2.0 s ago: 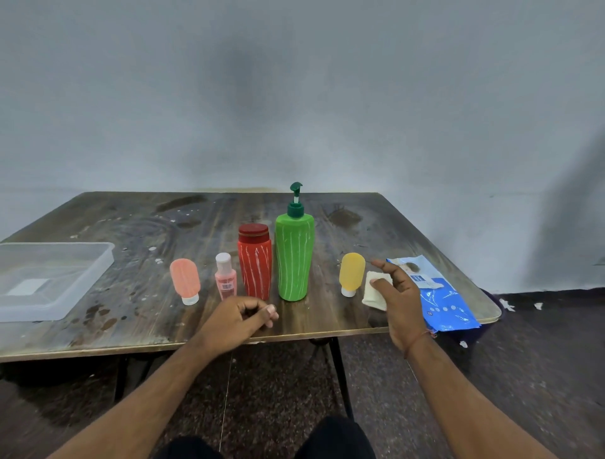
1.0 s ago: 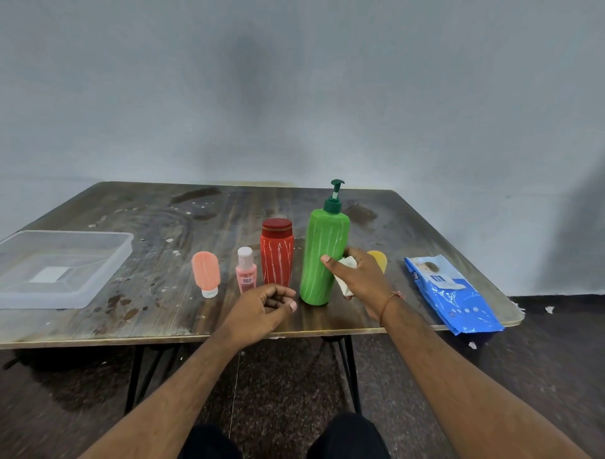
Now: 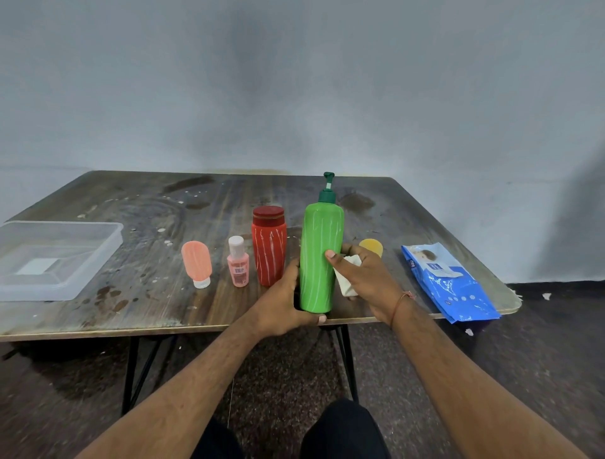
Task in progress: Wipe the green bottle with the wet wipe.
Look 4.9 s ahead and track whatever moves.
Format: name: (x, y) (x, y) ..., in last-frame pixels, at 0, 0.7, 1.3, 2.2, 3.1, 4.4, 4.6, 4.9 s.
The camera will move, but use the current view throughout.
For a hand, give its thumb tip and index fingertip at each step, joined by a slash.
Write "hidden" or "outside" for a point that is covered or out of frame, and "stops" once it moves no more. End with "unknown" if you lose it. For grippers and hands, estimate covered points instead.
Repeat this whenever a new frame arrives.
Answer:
white wet wipe: (348, 275) (344, 272) (310, 307) (314, 267) (301, 303) (326, 293) (315, 285) (303, 300)
left hand: (326, 321)/(309, 257) (330, 319)/(313, 253) (315, 315)/(312, 258) (324, 310)/(319, 271) (316, 309)/(310, 278) (324, 310)/(316, 271) (324, 309)/(318, 270) (313, 305)/(316, 276)
right hand: (328, 251)/(327, 252) (339, 270)/(342, 255) (321, 312)/(307, 304) (323, 280)/(315, 267) (305, 301)/(302, 303) (328, 296)/(323, 292) (325, 292)/(317, 281) (313, 303)/(301, 303)

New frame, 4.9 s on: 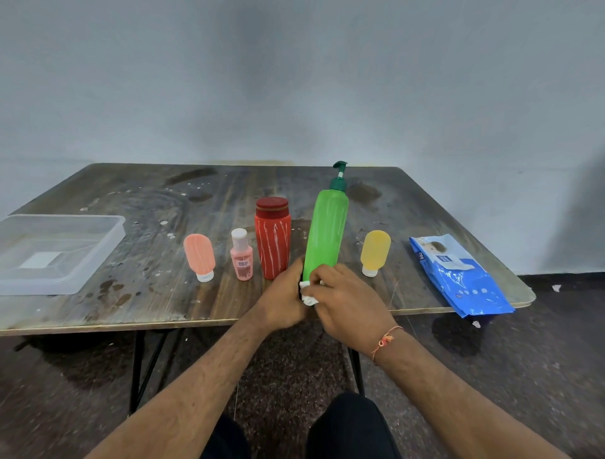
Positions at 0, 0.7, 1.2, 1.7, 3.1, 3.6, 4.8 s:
white wet wipe: (308, 293) (319, 284) (323, 281) (335, 280) (353, 247) (346, 243) (325, 237)
left hand: (319, 299)/(321, 269) (328, 304)/(319, 258) (311, 264)/(321, 268) (312, 260)/(321, 260) (319, 272)/(323, 257) (321, 271)/(321, 255) (323, 275)/(319, 260)
right hand: (319, 297)/(307, 296) (333, 293)/(319, 283) (334, 288)/(323, 276) (338, 282)/(336, 277) (354, 249)/(353, 243) (348, 249)/(346, 240) (333, 247)/(326, 236)

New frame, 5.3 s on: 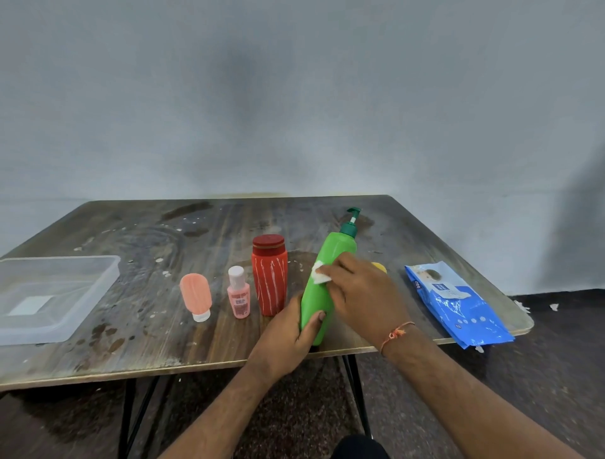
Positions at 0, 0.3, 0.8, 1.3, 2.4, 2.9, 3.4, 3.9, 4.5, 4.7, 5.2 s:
white wet wipe: (320, 274) (313, 277) (322, 251) (325, 251) (324, 284) (330, 286) (346, 271) (327, 325) (334, 328) (335, 298) (337, 279)
right hand: (331, 283)/(321, 271) (323, 291)/(313, 278) (333, 258)/(325, 248) (335, 257)/(326, 250) (330, 291)/(320, 281) (336, 292)/(328, 281) (349, 278)/(344, 268) (335, 330)/(326, 321) (340, 333)/(331, 323) (339, 300)/(334, 291) (342, 282)/(337, 273)

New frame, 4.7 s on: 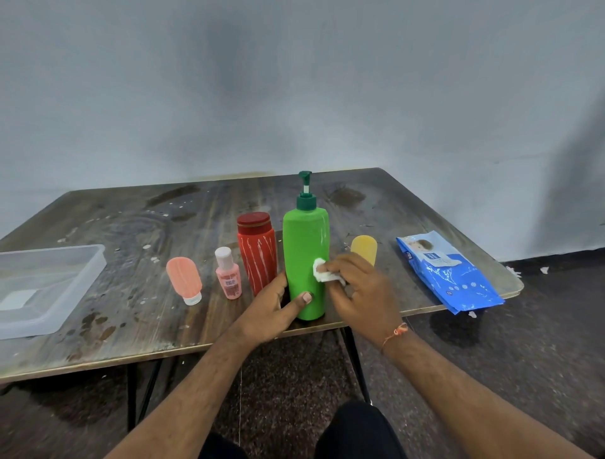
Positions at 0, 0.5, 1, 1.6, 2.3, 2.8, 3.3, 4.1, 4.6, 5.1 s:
white wet wipe: (324, 273) (326, 253) (327, 212) (323, 242) (278, 224) (290, 275) (332, 226) (331, 291) (332, 290) (337, 280)
left hand: (309, 293)/(307, 266) (312, 292)/(307, 266) (310, 295)/(308, 268) (311, 292)/(308, 267) (311, 292)/(306, 269) (305, 295)/(308, 274) (312, 293)/(304, 264) (320, 305)/(307, 267) (295, 315)/(301, 269) (304, 317)/(305, 273)
right hand: (328, 275)/(324, 266) (331, 256)/(326, 247) (338, 219)/(327, 207) (328, 243)/(323, 234) (290, 234)/(286, 227) (302, 281)/(293, 275) (333, 228)/(329, 217) (326, 283)/(322, 284) (328, 283)/(322, 284) (332, 279)/(327, 271)

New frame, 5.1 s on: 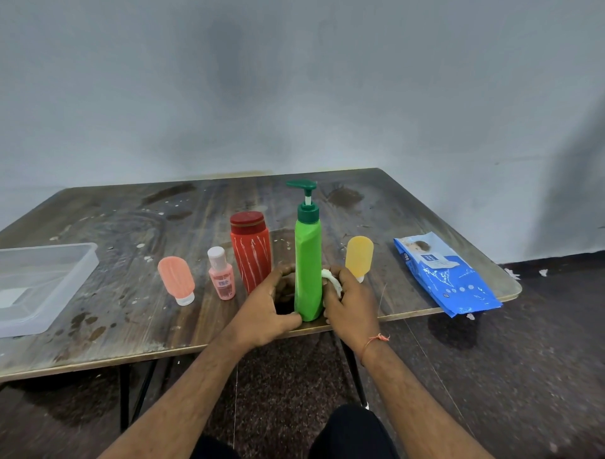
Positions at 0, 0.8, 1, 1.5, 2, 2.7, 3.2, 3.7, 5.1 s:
white wet wipe: (332, 281) (339, 277) (341, 273) (302, 209) (291, 266) (297, 266) (300, 228) (290, 270) (306, 218)
left hand: (298, 318)/(300, 273) (317, 314)/(306, 274) (316, 311)/(308, 279) (318, 309)/(311, 279) (315, 306)/(310, 289) (316, 306)/(312, 283) (317, 306)/(308, 277) (317, 305)/(313, 286) (316, 303)/(305, 271)
right hand: (327, 280)/(322, 271) (334, 280)/(327, 265) (344, 274)/(340, 264) (319, 217)/(310, 201) (307, 272)/(294, 260) (311, 272)/(301, 261) (313, 232)/(306, 224) (309, 278)/(301, 267) (320, 222)/(311, 215)

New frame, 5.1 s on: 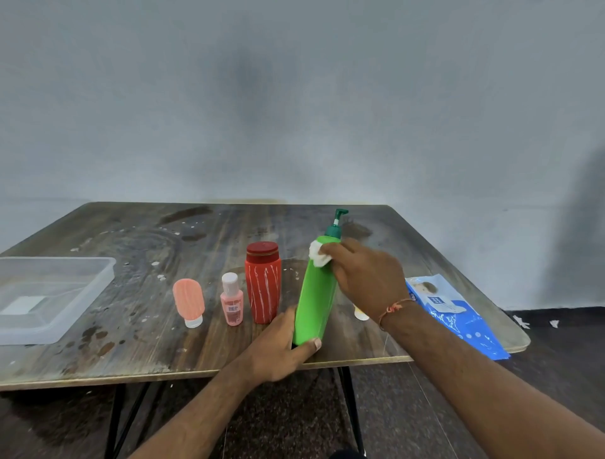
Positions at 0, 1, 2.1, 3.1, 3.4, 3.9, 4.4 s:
white wet wipe: (319, 253) (308, 304) (301, 346) (321, 332) (306, 360) (316, 330) (326, 294)
left hand: (322, 338)/(313, 304) (304, 311)/(312, 295) (299, 311)/(303, 293) (307, 313)/(307, 299) (305, 309)/(306, 297) (302, 311)/(305, 294) (305, 313)/(305, 289)
right hand: (332, 258)/(324, 251) (321, 313)/(310, 300) (315, 351)/(304, 340) (334, 338)/(324, 327) (322, 364)/(310, 352) (331, 338)/(319, 324) (338, 304)/(330, 290)

